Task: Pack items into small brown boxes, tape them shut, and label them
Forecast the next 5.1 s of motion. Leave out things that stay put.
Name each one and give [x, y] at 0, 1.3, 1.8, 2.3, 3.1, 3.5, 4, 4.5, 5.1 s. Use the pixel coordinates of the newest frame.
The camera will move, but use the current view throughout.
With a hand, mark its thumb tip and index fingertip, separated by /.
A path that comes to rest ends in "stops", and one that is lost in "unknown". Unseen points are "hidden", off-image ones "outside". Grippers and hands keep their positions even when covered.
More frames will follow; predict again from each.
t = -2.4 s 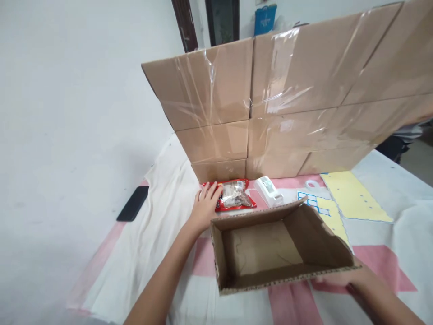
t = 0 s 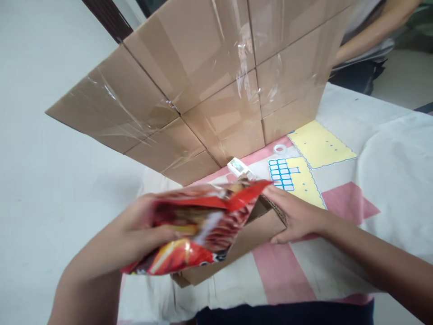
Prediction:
small brown cardboard box: [233, 242] [226, 244] [226, 234] [229, 232] [232, 234] [232, 233] [234, 235] [231, 232] [231, 231]
strip of clear tape: hidden hidden hidden hidden [302, 176] [261, 182] [262, 185] [264, 191] [264, 190]
right hand: [270, 247]/[251, 182] [260, 257]/[244, 220] [261, 256]/[251, 223] [265, 257]/[249, 215] [295, 159]/[293, 161] [254, 164]/[255, 169] [244, 170]/[248, 170] [244, 169]/[244, 170] [243, 170]/[243, 170]

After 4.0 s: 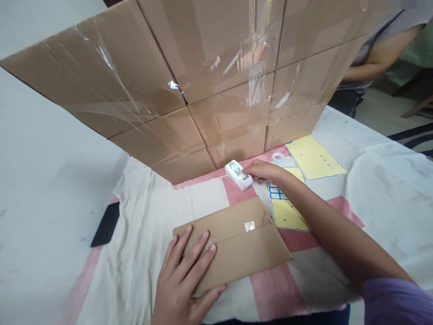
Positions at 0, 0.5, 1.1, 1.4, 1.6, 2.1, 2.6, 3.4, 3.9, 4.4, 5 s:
small brown cardboard box: [231, 244] [228, 240] [229, 239] [228, 238] [228, 238] [228, 240] [230, 237] [228, 236] [228, 236] [226, 237] [224, 236]
strip of clear tape: [260, 191] [260, 197] [261, 196] [261, 196] [262, 195] [261, 194] [261, 196] [262, 197] [263, 198] [263, 202] [261, 201]
left hand: [215, 276]/[213, 246] [213, 270]/[213, 244] [212, 271]/[212, 245] [214, 269]/[213, 243] [214, 269]/[213, 243] [215, 268]/[212, 243] [215, 264]/[213, 238] stops
right hand: [242, 173]/[247, 175] [242, 173]/[242, 174] [242, 174]/[241, 174] [244, 175]/[243, 174] [245, 175]/[245, 174] [247, 175]/[246, 177] [251, 176]/[250, 177] [249, 183]/[251, 187] [255, 186]/[257, 192] [255, 191]/[263, 200] [245, 180]/[257, 187]

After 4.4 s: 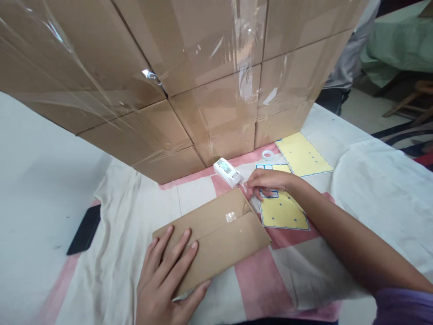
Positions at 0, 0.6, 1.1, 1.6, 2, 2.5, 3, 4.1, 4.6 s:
small brown cardboard box: [212, 239] [209, 238] [208, 239] [204, 235] [208, 237] [213, 239] [214, 241] [224, 281] outside
strip of clear tape: [252, 200] [250, 200] [248, 200] [248, 198] [250, 196] hidden hidden outside outside
left hand: [198, 270]/[196, 244] [197, 269]/[198, 242] [197, 268]/[197, 242] [195, 265]/[194, 242] [201, 266]/[199, 246] [202, 267]/[198, 246] [203, 270]/[199, 241] [209, 305]/[202, 264] outside
right hand: [244, 190]/[252, 198] [234, 179]/[247, 185] [237, 180]/[239, 185] [238, 181]/[239, 185] [240, 182]/[240, 185] [240, 184]/[244, 186] [240, 187]/[248, 185] outside outside

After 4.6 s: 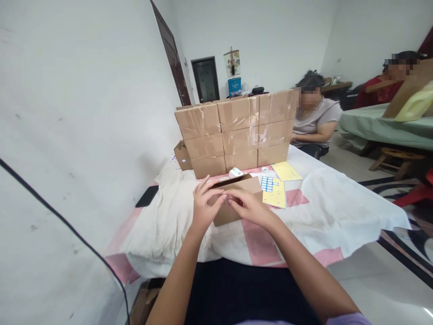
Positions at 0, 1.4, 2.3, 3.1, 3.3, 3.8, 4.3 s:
small brown cardboard box: [235, 199] [234, 201] [234, 202] [229, 197] [226, 196] stops
strip of clear tape: [225, 195] [214, 191] [215, 193] hidden hidden hidden hidden
left hand: [224, 194]/[224, 193] [215, 191]/[213, 195] [218, 193]/[212, 186] [211, 183]/[208, 180] [201, 177]/[192, 169] [287, 214]/[283, 206] [280, 209]/[283, 206]
right hand: [229, 200]/[221, 200] [223, 192]/[222, 184] [224, 193]/[222, 185] [278, 194]/[284, 191] [277, 186]/[282, 184] [292, 178]/[287, 179] [273, 183]/[274, 182]

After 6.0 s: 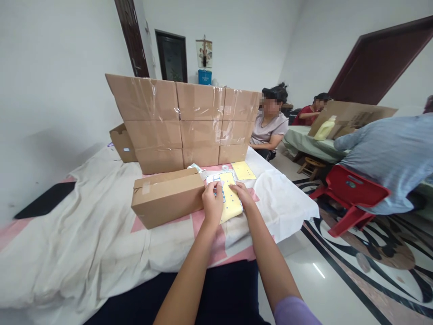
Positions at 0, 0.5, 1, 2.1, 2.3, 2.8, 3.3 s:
small brown cardboard box: [169, 198] [169, 198] [158, 194] [158, 196] [157, 195] [187, 170] [275, 180]
strip of clear tape: [220, 181] [219, 179] [211, 180] [189, 190] [186, 191] hidden hidden
left hand: [219, 184]/[222, 186] [213, 183]/[217, 189] [174, 186]/[176, 180] [163, 188]/[166, 183] [162, 188]/[165, 184] [164, 189]/[167, 183] [214, 210]/[219, 204]
right hand: [229, 187]/[230, 189] [231, 182]/[230, 180] [214, 174]/[216, 180] [193, 193]/[191, 185] [182, 208]/[191, 180] [200, 194]/[219, 163] [268, 194]/[299, 185]

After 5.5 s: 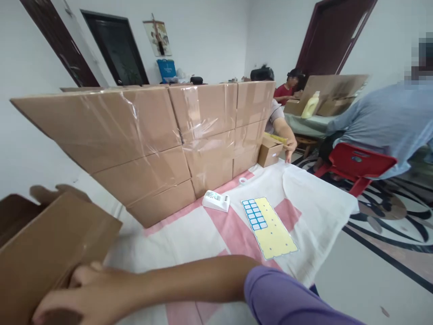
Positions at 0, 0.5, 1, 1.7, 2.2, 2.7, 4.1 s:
small brown cardboard box: hidden [185, 314] outside outside outside outside hidden
purple soft pack: hidden hidden hidden hidden [212, 308] hidden [239, 295]

